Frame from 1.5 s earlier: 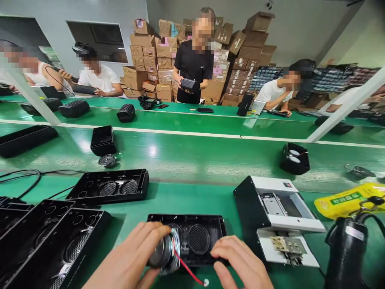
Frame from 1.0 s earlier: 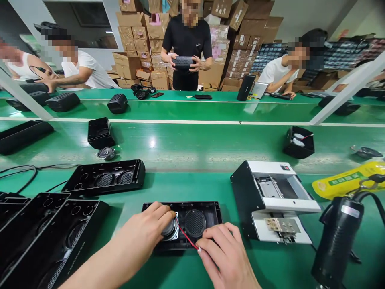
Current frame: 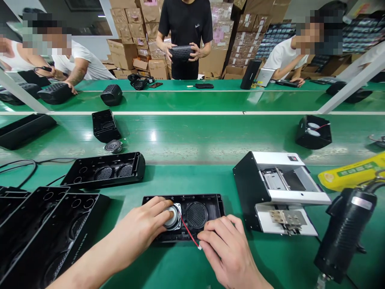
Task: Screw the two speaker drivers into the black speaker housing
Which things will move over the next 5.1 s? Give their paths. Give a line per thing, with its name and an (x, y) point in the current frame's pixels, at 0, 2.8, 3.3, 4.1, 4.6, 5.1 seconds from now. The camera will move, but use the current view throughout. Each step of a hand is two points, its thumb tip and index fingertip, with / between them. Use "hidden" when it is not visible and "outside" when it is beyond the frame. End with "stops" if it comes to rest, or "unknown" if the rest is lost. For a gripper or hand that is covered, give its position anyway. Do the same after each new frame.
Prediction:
round speaker driver with red wire: (172, 217) hidden (146, 257) stops
round speaker driver with red wire: (114, 147) (170, 140) (195, 184) (191, 189) (199, 249) (193, 249)
black speaker housing: (183, 218) hidden hidden (153, 276) stops
right hand: (207, 236)/(201, 241) (165, 141)/(169, 139) (192, 192)/(189, 182) (189, 191)/(196, 185) (213, 260)/(190, 234) (208, 258)/(189, 237)

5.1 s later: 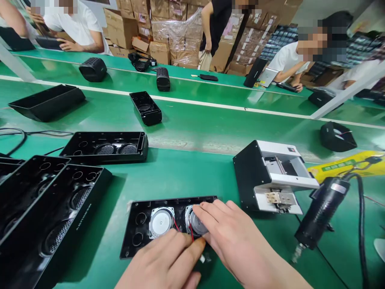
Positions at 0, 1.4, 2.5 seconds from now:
black speaker housing: (173, 226) (169, 218) (206, 234)
left hand: (190, 259)/(204, 244) (160, 248)/(171, 207) (188, 238)/(196, 208)
right hand: (209, 228)/(193, 211) (197, 232)/(187, 212) (337, 208)/(339, 201)

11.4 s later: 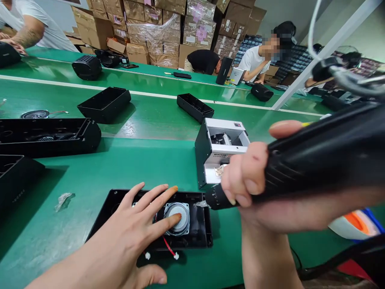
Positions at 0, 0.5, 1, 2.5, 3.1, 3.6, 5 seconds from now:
black speaker housing: (153, 220) (152, 218) (153, 219) (167, 224) (171, 221) (175, 221) (170, 226)
black electric screwdriver: (307, 165) (261, 138) (248, 138) hidden (366, 153) (256, 159) hidden
left hand: (168, 269)/(182, 217) (165, 240)/(184, 216) (168, 241)/(183, 217) (182, 243)/(194, 218) (155, 243)/(186, 219) (166, 253)/(186, 224) (174, 206)/(175, 214)

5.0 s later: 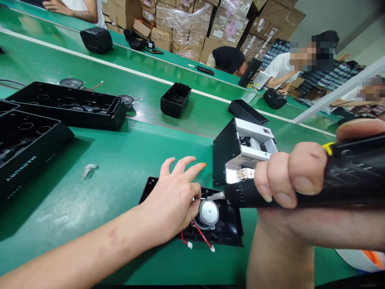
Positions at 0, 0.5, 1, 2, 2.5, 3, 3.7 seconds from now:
black electric screwdriver: hidden hidden hidden (319, 172) (305, 176) (318, 185) (296, 168)
left hand: (194, 197)/(194, 205) (199, 200)/(192, 208) (201, 201)/(194, 209) (199, 205)/(199, 207) (195, 200)/(192, 208) (198, 206)/(195, 217) (200, 261)/(200, 212)

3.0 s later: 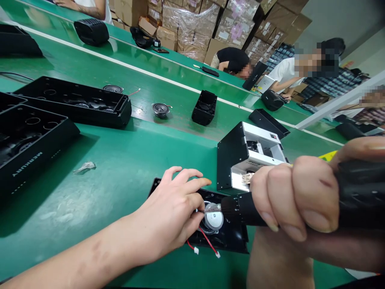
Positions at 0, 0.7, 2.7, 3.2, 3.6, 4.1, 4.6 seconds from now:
black electric screwdriver: (337, 197) (312, 178) (343, 194) (336, 185) (328, 175) hidden (279, 155)
left hand: (203, 209)/(199, 219) (204, 264)/(203, 214) (213, 211)/(207, 220) (209, 210)/(204, 224) (200, 198)/(198, 208) (194, 201)/(198, 198) (195, 274)/(206, 212)

